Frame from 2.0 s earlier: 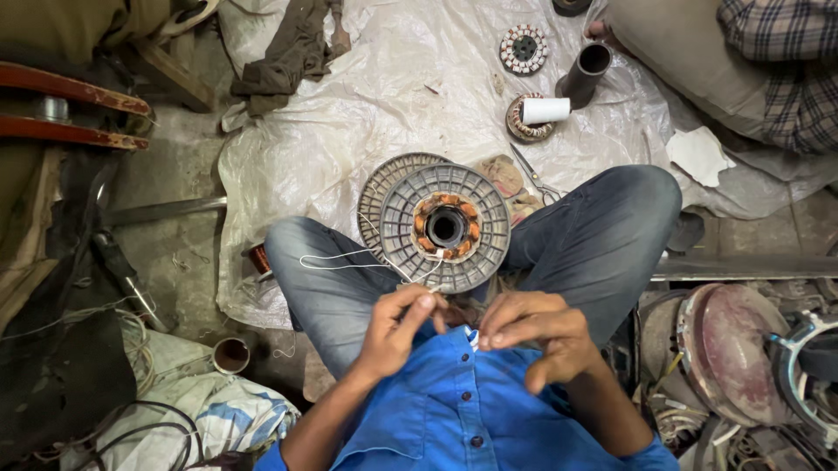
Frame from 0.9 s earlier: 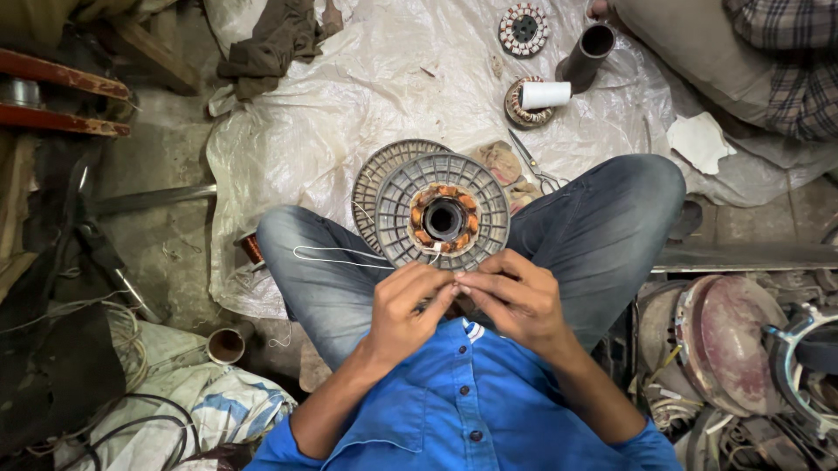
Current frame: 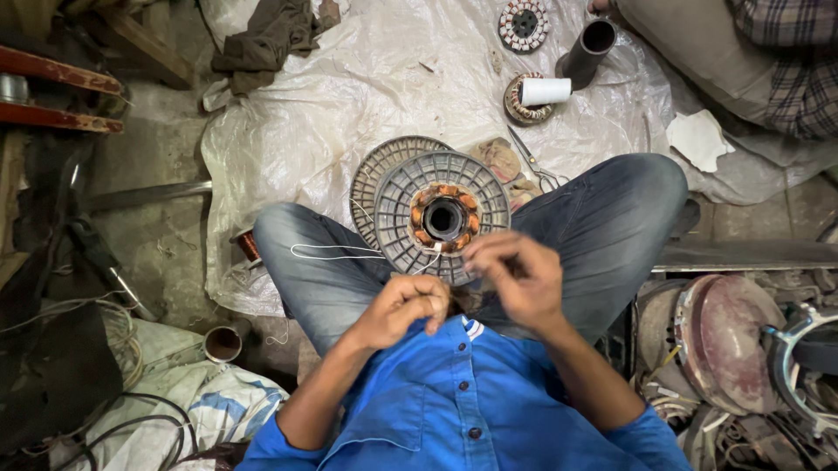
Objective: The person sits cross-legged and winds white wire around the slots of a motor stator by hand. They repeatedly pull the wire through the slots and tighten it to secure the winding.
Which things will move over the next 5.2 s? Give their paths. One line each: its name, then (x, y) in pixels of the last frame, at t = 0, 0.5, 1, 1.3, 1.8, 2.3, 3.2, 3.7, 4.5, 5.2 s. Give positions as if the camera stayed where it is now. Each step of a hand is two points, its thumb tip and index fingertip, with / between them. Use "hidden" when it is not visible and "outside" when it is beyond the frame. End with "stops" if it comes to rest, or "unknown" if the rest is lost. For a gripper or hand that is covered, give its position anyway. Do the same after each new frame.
white winding string: (335, 256) (332, 256) (332, 257) (333, 256) (332, 257) (332, 257) (321, 254) (320, 258) (457, 277) (419, 281)
left hand: (437, 304)/(432, 320) (429, 286)/(426, 288) (436, 287)/(432, 287) (440, 290)/(434, 290) (441, 291)/(433, 292) (443, 291)/(435, 292) (430, 263)/(428, 231) (427, 262)/(425, 233) (434, 311)/(431, 304) (416, 329)/(435, 325)
right hand: (480, 257)/(480, 259) (479, 222)/(483, 219) (473, 223)/(476, 218) (473, 219)/(478, 215) (475, 222)/(480, 220) (474, 224)/(480, 220) (471, 241)/(479, 238) (460, 249)/(467, 240) (438, 335)/(440, 320) (531, 296)/(527, 296)

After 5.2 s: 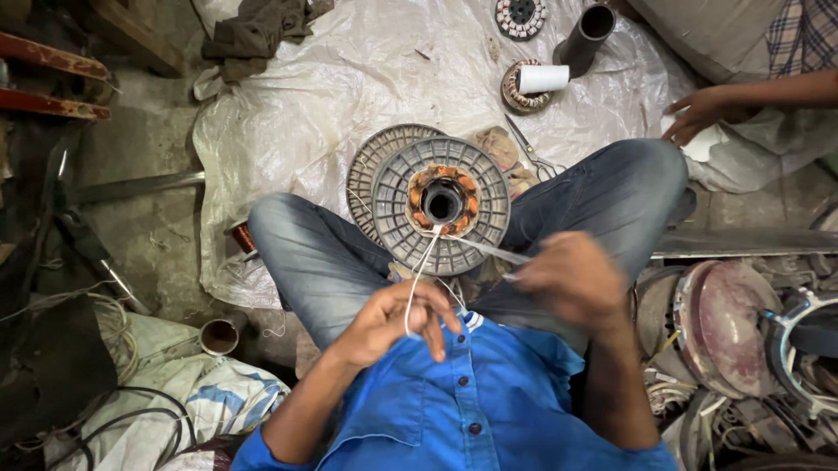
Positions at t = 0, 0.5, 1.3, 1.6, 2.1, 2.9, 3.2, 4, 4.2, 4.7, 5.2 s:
white winding string: (422, 268) (435, 270) (556, 235) (576, 219) (566, 213) (574, 210) (571, 209) (572, 210) (572, 211) (579, 217) (573, 318)
left hand: (419, 316)/(437, 312) (426, 302)/(447, 319) (433, 328)/(442, 331) (438, 345)/(448, 345) (449, 295)/(472, 286) (456, 246)/(462, 226) (439, 250)/(445, 234) (444, 244)/(442, 234) (444, 246)/(445, 232) (449, 249)/(446, 229) (445, 245)/(440, 227)
right hand: (533, 282)/(530, 283) (471, 252)/(487, 218) unknown

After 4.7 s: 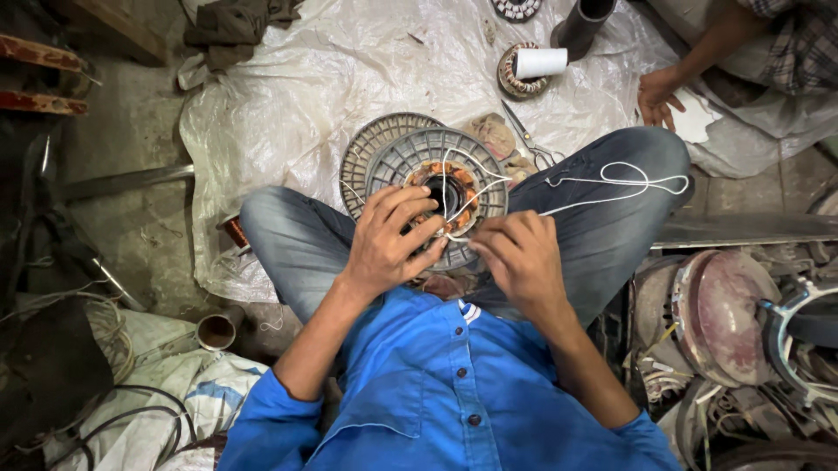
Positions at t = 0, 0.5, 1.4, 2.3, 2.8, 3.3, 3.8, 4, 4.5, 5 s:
white winding string: (574, 205) (568, 309) (574, 229) (595, 220) (574, 226) (572, 243) (528, 281) (515, 273) (414, 244) (537, 220)
left hand: (443, 241)/(439, 221) (438, 237)/(433, 219) (431, 242)/(431, 223) (434, 236)/(444, 222) (454, 307)/(461, 296) (441, 268)/(439, 257) (415, 317)/(415, 314) (386, 292)/(390, 285) (343, 240)/(336, 225) (431, 282)/(432, 271)
right hand: (473, 250)/(477, 239) (650, 247)/(669, 223) (433, 278)/(430, 260) (438, 329)/(442, 310) (510, 319)/(521, 306) (459, 345)/(469, 321) (538, 178)/(544, 167) (541, 168)/(547, 170) (494, 230)/(494, 209) (487, 262)/(476, 248)

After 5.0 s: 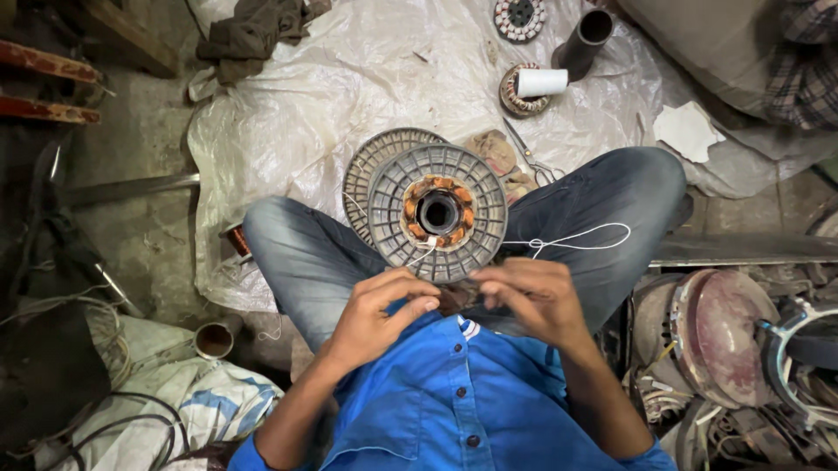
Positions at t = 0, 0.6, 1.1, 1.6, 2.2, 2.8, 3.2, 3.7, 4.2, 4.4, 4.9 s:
white winding string: (537, 245) (533, 247) (534, 244) (533, 244) (548, 243) (540, 245) (539, 248) (554, 246) (429, 303) (437, 297) (464, 312)
left hand: (431, 305)/(432, 293) (422, 267)/(418, 266) (419, 261)/(414, 261) (423, 261)/(416, 260) (424, 265)/(414, 264) (421, 264)/(410, 255) (422, 272)/(434, 261) (437, 331)/(438, 319) (451, 326)/(466, 308) (450, 344)/(469, 334) (418, 362)/(433, 350)
right hand: (487, 284)/(476, 270) (450, 274)/(453, 260) (449, 261)/(452, 245) (452, 255)/(458, 251) (462, 230)/(462, 229) (446, 235)/(445, 226) (442, 251)/(439, 227) (459, 305)/(458, 286) (469, 416)/(448, 382) (504, 279)/(496, 274) (539, 257)/(534, 255)

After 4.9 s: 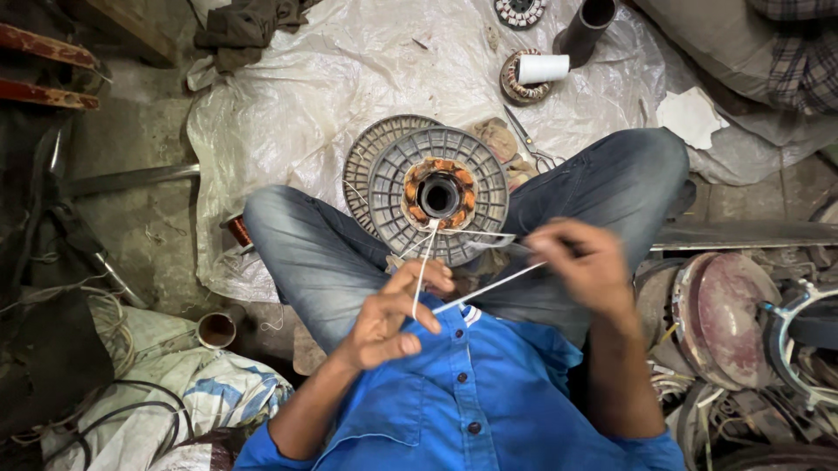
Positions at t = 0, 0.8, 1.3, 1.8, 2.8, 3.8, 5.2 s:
white winding string: (465, 297) (431, 274) (507, 224) (523, 225) (576, 207) (523, 202) (527, 205)
left hand: (418, 347)/(433, 336) (424, 348)/(447, 339) (440, 355)/(453, 345) (429, 350)/(443, 339) (453, 204)/(478, 230) (432, 240)/(424, 213) (433, 231)/(423, 213)
right hand: (541, 242)/(536, 241) (517, 230)/(521, 225) (611, 196)/(646, 172) (703, 237)/(706, 218) (441, 260)/(439, 243) (441, 230)/(444, 221) (440, 217)/(441, 203)

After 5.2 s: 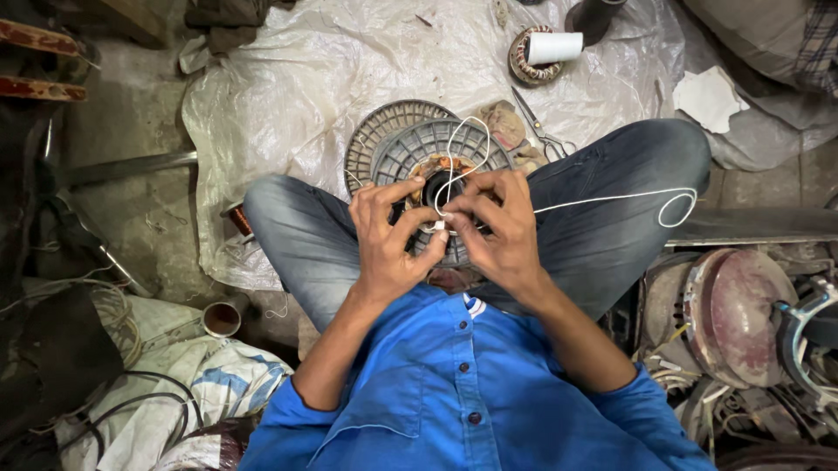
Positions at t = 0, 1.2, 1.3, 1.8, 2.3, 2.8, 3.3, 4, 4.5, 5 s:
white winding string: (543, 209) (479, 257) (566, 295) (611, 235) (579, 235) (606, 215) (598, 219) (591, 245) (591, 241) (499, 211)
left hand: (443, 234)/(433, 215) (451, 243)/(443, 222) (450, 244)/(443, 223) (450, 244)/(444, 224) (441, 241)/(440, 221) (432, 246)/(442, 221) (420, 234)/(441, 217) (426, 289)/(427, 274) (451, 315)/(450, 290) (378, 274)/(358, 236)
right hand: (451, 219)/(452, 206) (500, 279)/(503, 269) (569, 307)/(574, 285) (504, 251)/(533, 215) (437, 326)/(442, 310) (470, 298)/(457, 303) (452, 293)/(447, 299) (502, 325)/(496, 313) (476, 303)/(484, 293) (540, 238)/(543, 237)

